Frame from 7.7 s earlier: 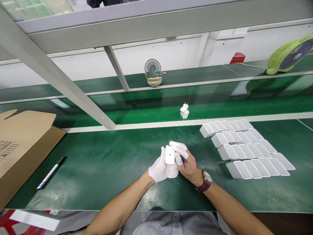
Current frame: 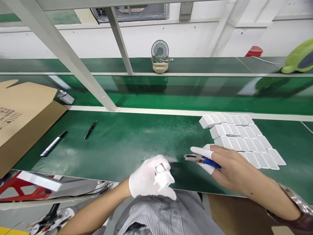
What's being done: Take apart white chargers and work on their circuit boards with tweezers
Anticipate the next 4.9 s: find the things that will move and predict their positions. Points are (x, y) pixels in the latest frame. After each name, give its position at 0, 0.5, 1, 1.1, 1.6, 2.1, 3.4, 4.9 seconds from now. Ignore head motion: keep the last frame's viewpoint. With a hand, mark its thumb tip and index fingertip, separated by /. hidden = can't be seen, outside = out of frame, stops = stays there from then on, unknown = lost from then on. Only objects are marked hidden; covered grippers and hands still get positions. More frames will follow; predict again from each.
white charger shell: (160, 172) (174, 175) (169, 182) (169, 182) (170, 184) (171, 184) (171, 189) hidden
circuit board with white plug cap: (164, 180) (181, 178) (178, 179) (178, 180) (179, 181) (178, 182) (178, 188) (180, 196)
blue-handled pliers: (203, 161) (200, 176) (196, 172) (193, 174) (190, 176) (189, 177) (189, 180) (185, 190)
left hand: (175, 197)/(171, 173) (175, 179)/(183, 173) (175, 192)/(173, 181) (178, 193)/(174, 179) (179, 193)/(174, 181) (179, 195)/(173, 182) (184, 204)/(177, 189) unknown
right hand: (206, 161)/(192, 152) (197, 177)/(182, 178) (210, 165)/(198, 167) (206, 170)/(200, 175) (199, 178)/(195, 184) (196, 180)/(192, 185) (196, 188)/(183, 171) (200, 192)/(193, 184)

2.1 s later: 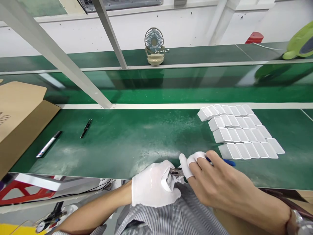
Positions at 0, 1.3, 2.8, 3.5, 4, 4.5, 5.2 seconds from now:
white charger shell: (169, 180) (169, 184) hidden (168, 191) (165, 195) (147, 156) (147, 149)
circuit board with white plug cap: (176, 178) (176, 183) (177, 191) (174, 190) (171, 192) (185, 142) (174, 149)
blue-handled pliers: (186, 172) (186, 175) (183, 185) (177, 181) (176, 185) (214, 141) (198, 147)
left hand: (177, 189)/(171, 177) (182, 198)/(175, 183) unknown
right hand: (194, 174)/(190, 180) (193, 182)/(180, 166) (197, 186)/(190, 178) (193, 184)/(195, 182) (189, 187)/(192, 185) (226, 144)/(220, 147) (212, 150)/(203, 148)

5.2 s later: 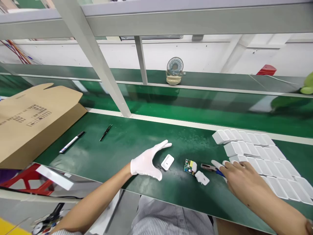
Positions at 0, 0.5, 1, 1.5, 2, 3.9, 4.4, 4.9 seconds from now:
white charger shell: (167, 162) (167, 162) (168, 158) (164, 145) stops
blue-handled pliers: (215, 170) (206, 157) (211, 156) (211, 156) (209, 154) hidden (45, 8) (45, 8)
left hand: (163, 183)/(168, 141) (153, 152)/(166, 139) (171, 170)/(173, 145) (169, 157)/(173, 148) (152, 154)/(156, 151) outside (57, 52)/(54, 46) (105, 133)/(105, 136)
right hand: (232, 176)/(221, 171) (212, 162)/(212, 162) (193, 176)/(196, 158) (194, 171)/(197, 155) (210, 162)/(209, 155) unknown

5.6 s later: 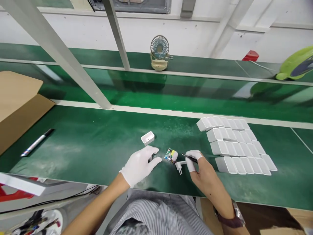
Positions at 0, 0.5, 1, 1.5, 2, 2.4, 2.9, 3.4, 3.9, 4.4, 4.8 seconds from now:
circuit board with white plug cap: (171, 156) (167, 154) (166, 162) (166, 164) (167, 168) (167, 169) (166, 172) (166, 173) (166, 171) (172, 156) (169, 151)
black tweezers: (190, 158) (179, 155) (177, 164) (176, 161) hidden hidden hidden hidden hidden (188, 161) (186, 159)
left hand: (160, 158)/(159, 151) (169, 161)/(166, 145) (172, 163)/(166, 147) (171, 166)/(167, 147) (174, 169)/(177, 163) (172, 170)/(176, 164) (168, 171)/(174, 166) (169, 172)/(175, 169) (169, 169)/(173, 166) (179, 156)/(175, 138) (173, 153)/(173, 139)
right hand: (188, 161)/(185, 152) (170, 160)/(174, 144) (188, 170)/(185, 181) (183, 173)/(173, 166) (180, 176)/(172, 163) (180, 179)/(174, 165) (179, 180)/(170, 165) (179, 181)/(172, 168) (175, 177)/(168, 165) (193, 171)/(189, 158) (190, 168)/(187, 156)

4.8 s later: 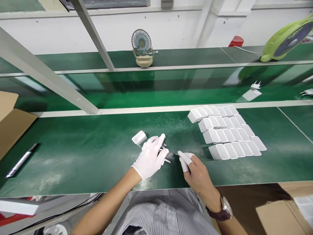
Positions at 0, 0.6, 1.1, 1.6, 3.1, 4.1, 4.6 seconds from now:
white charger shell: (139, 138) (139, 138) (139, 138) (139, 138) (139, 138) (153, 130) hidden
circuit board with white plug cap: (163, 148) (157, 153) (157, 153) (157, 153) (157, 150) (177, 140) (175, 137)
black tweezers: (177, 155) (161, 164) (53, 150) (55, 139) (55, 139) hidden hidden
left hand: (165, 150)/(165, 136) (155, 165)/(158, 166) (63, 153)/(64, 153) (76, 147)/(67, 144) (66, 135)/(63, 135) (155, 136)/(152, 121) unknown
right hand: (184, 162)/(179, 151) (167, 170)/(163, 156) (157, 164)/(167, 162) (151, 167)/(162, 164) (160, 158)/(162, 155) (179, 151)/(183, 135) (175, 153)/(179, 135)

